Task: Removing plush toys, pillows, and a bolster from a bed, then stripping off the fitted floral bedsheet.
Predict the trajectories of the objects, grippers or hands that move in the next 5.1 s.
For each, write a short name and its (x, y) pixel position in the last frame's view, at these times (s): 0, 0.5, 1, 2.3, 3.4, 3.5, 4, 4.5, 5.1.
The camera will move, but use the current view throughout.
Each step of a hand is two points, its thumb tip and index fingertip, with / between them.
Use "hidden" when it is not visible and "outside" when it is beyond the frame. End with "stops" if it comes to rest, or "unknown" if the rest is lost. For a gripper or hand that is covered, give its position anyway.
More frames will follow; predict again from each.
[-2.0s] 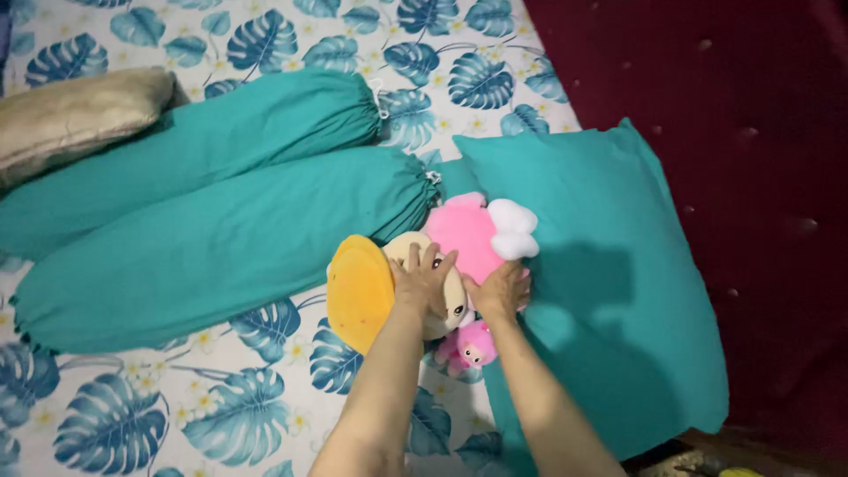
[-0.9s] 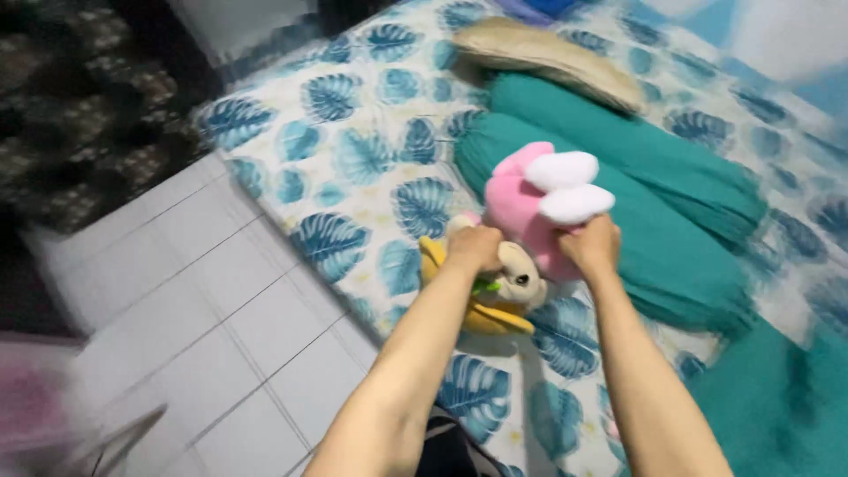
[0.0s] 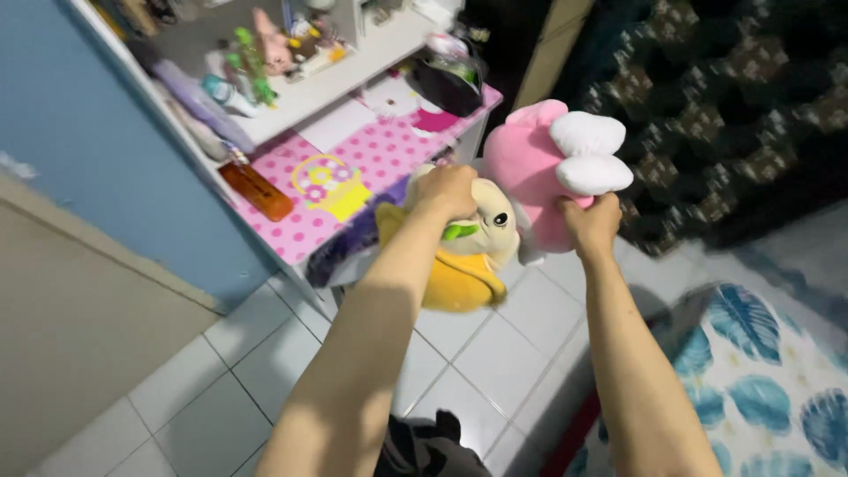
yellow turtle plush: (450, 249) (350, 181) (327, 169) (343, 169) (348, 178) (348, 178) hidden hidden hidden
large pink bunny plush: (546, 172) (447, 122) (418, 141) (424, 157) (424, 157) (424, 157) hidden hidden hidden
left hand: (474, 216)/(471, 189) (311, 125)/(294, 128) (312, 130)/(310, 124) (385, 198)/(359, 166) (549, 255)/(552, 216) (582, 319)/(595, 277) outside outside outside
right hand: (562, 203)/(578, 191) (461, 144)/(484, 141) (401, 170)/(412, 154) (388, 201)/(410, 169) (545, 281)/(569, 265) (578, 349)/(609, 338) outside outside outside

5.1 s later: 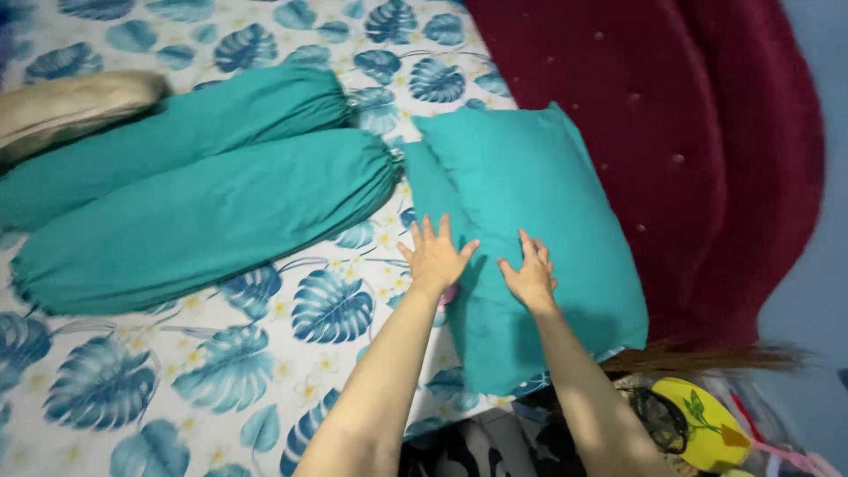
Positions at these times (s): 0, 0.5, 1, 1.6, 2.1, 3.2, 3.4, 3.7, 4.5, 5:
teal pillow: (543, 232) (543, 232) (530, 235) (372, 295) (303, 420) outside stops
teal pillow: (435, 199) (435, 199) (435, 199) (435, 199) (435, 199) (435, 199) (435, 199) (435, 199) (508, 235) (431, 257)
left hand: (478, 245)/(443, 215) (511, 222)/(462, 193) (502, 209)/(478, 212) (300, 302)/(282, 299) outside outside (283, 431)/(220, 447) (396, 295)/(353, 283) (467, 233)/(442, 244) (384, 247)/(356, 255)
right hand: (500, 263)/(524, 231) (524, 222)/(547, 196) (506, 211)/(520, 186) (387, 229)/(401, 208) (262, 437)/(249, 390) outside (300, 393)/(278, 363) (422, 265)/(424, 232) (513, 218)/(524, 224) (458, 218)/(466, 233)

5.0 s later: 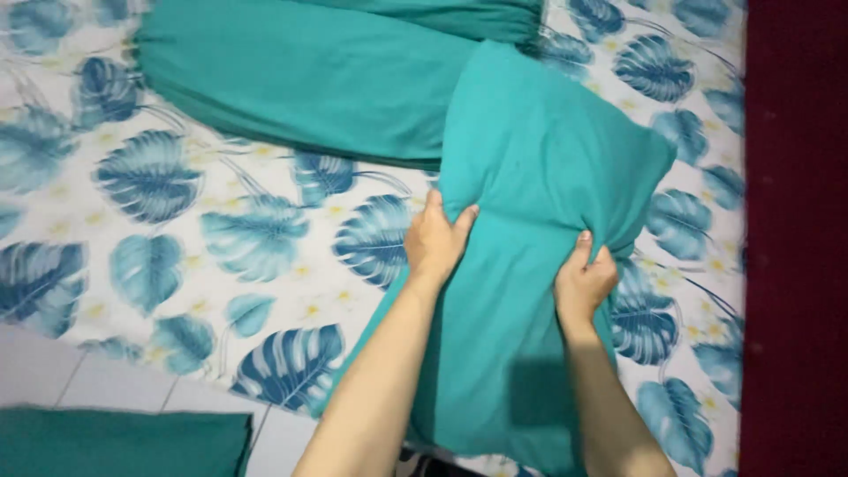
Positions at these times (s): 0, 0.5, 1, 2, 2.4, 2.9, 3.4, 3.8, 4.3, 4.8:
teal pillow: (517, 258) (137, 349) outside (77, 465) stops
teal bolster: (305, 80) (305, 80) (305, 80) (305, 80) (305, 80) (382, 99) (246, 161) outside outside outside
left hand: (476, 210)/(439, 200) (5, 409)/outside outside (260, 215)/(202, 191) (351, 143)/(320, 89) (340, 152)/(321, 87) (229, 232)/(188, 167) outside outside outside
right hand: (585, 232)/(581, 257) (142, 313)/(176, 325) outside (335, 190)/(344, 141) (367, 158)/(381, 89) (386, 126)/(385, 113) (235, 189)/(240, 174) outside outside outside

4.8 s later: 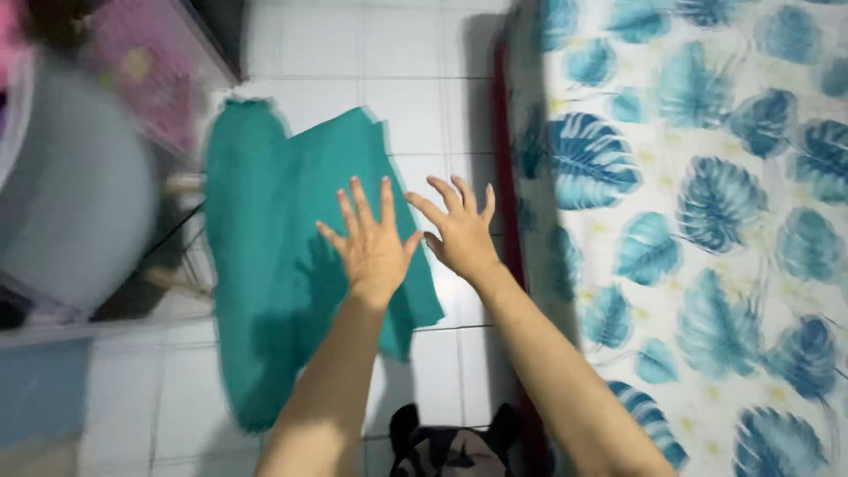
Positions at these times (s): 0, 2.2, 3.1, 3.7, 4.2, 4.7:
teal bolster: hidden outside (820, 404) (513, 312) (283, 290) (261, 289)
tan pillow: hidden hidden outside (610, 185) (254, 230) (385, 189)
right hand: (427, 238)/(408, 198) outside (833, 356)/(846, 348) (525, 271)/(527, 254) (353, 289)/(343, 280) (350, 292)/(343, 266)

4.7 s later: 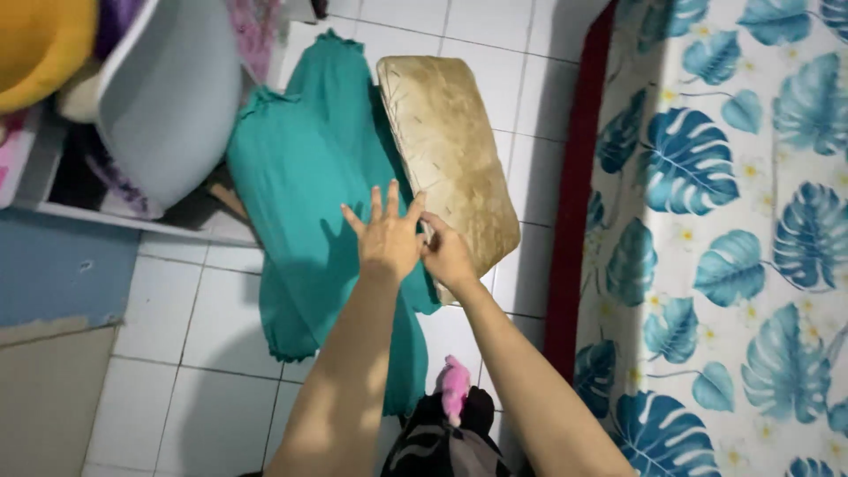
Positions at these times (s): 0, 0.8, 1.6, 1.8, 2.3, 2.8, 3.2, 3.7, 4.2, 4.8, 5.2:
left hand: (420, 238)/(420, 195) (670, 375)/(702, 340) outside outside outside/(799, 460) (777, 384)/(783, 331) (794, 168)/(787, 123) outside outside outside outside
right hand: (422, 243)/(420, 216) (699, 410)/(744, 389) outside outside outside (789, 401)/(831, 353) (776, 194)/(806, 141) outside outside outside outside

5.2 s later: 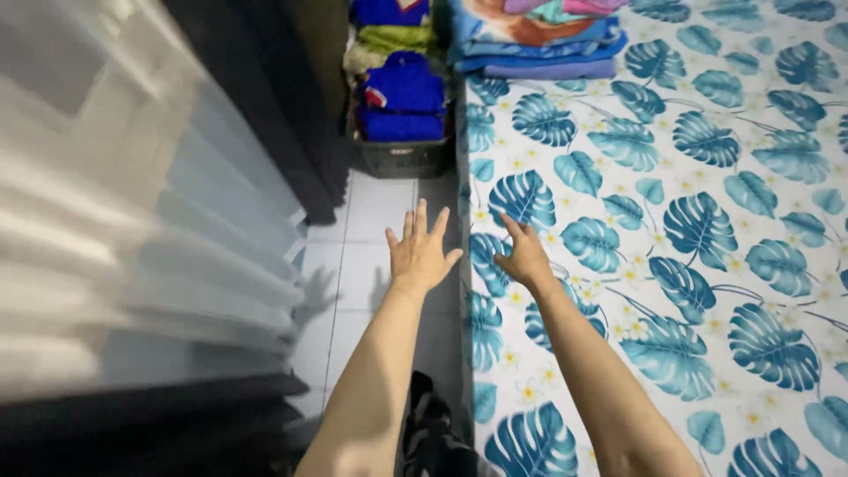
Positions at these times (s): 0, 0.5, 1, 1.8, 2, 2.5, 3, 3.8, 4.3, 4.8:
folded purple polka-dot cloth bundle: (583, 7) (583, 7) (583, 7) (573, 9) (569, 5) (572, 50) (612, 203) outside outside outside
left hand: (459, 254)/(444, 209) (457, 124)/(451, 76) (501, 64)/(511, 20) (565, 38)/(584, 7) (562, 35)/(574, 9) (599, 42)/(614, 9) (642, 212)/(679, 182) outside outside outside
right hand: (497, 255)/(501, 210) (496, 141)/(518, 89) (534, 82)/(559, 35) (589, 24)/(599, 61) (582, 15)/(596, 44) (597, 54)/(624, 63) (629, 226)/(648, 244) outside outside outside

